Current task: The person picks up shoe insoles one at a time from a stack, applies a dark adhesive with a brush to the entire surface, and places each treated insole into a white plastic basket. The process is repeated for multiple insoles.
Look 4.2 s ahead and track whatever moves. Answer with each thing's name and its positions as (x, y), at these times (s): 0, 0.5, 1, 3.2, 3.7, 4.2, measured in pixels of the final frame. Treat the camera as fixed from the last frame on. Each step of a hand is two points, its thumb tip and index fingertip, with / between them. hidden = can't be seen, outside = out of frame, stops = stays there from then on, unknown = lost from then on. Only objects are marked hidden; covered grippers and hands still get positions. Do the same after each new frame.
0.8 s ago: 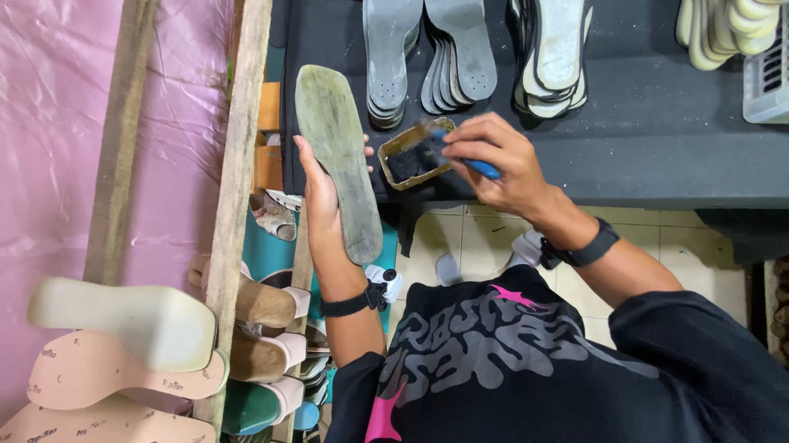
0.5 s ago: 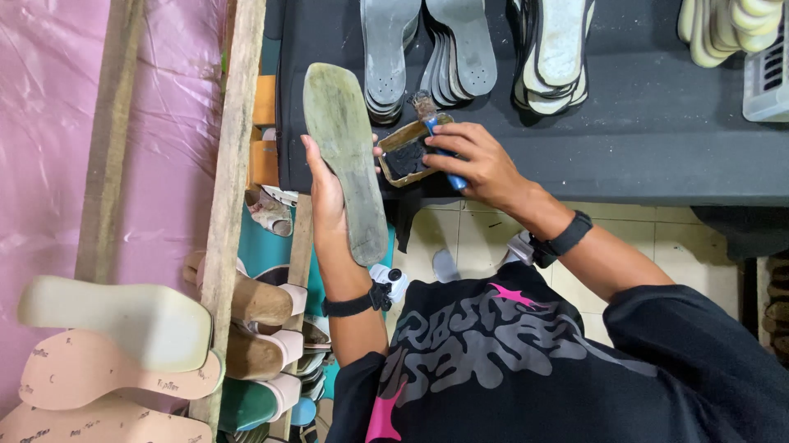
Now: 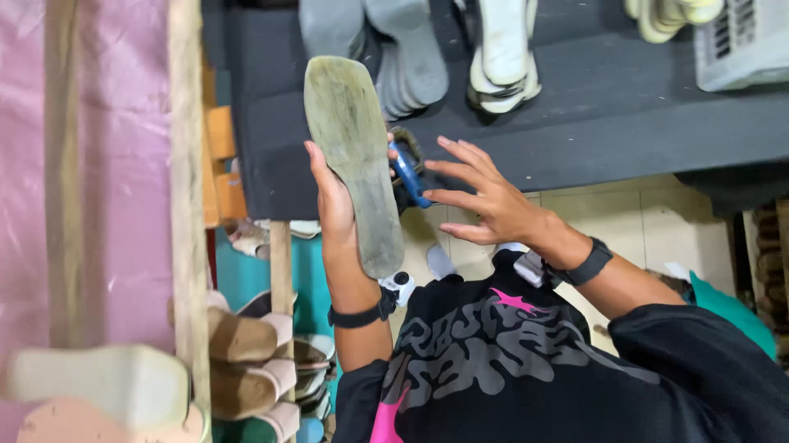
olive-stained insole: (357, 162) (578, 137) outside outside outside outside
left hand: (305, 143)/(371, 126) (549, 76)/(608, 89) outside outside outside outside
right hand: (442, 229)/(425, 199) (644, 177)/(654, 154) outside outside unknown

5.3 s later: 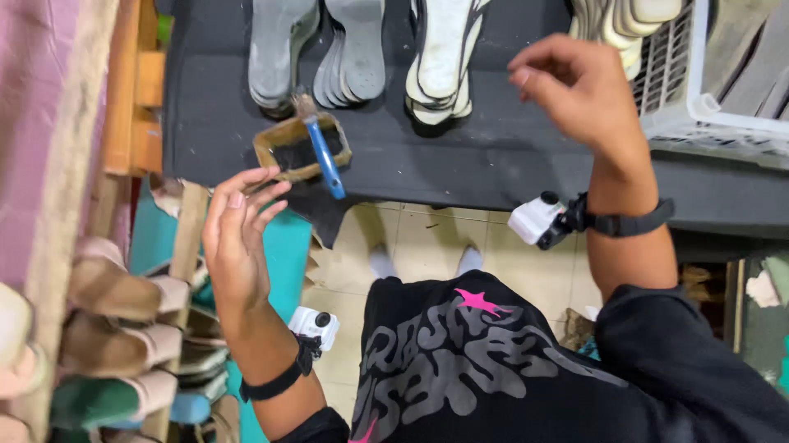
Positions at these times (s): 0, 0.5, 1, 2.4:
blue-handled glue brush: (320, 148) (320, 148) (320, 148) (319, 119)
dark grey insole: (361, 34) (361, 34) (343, 21) (192, 118)
left hand: (242, 190)/(265, 171) (211, 78)/(230, 77) (217, 69)/(238, 67) (171, 114)/(225, 118)
right hand: (522, 81)/(517, 74) (336, 46)/(342, 40) (328, 56)/(368, 24) (333, 164)/(296, 145)

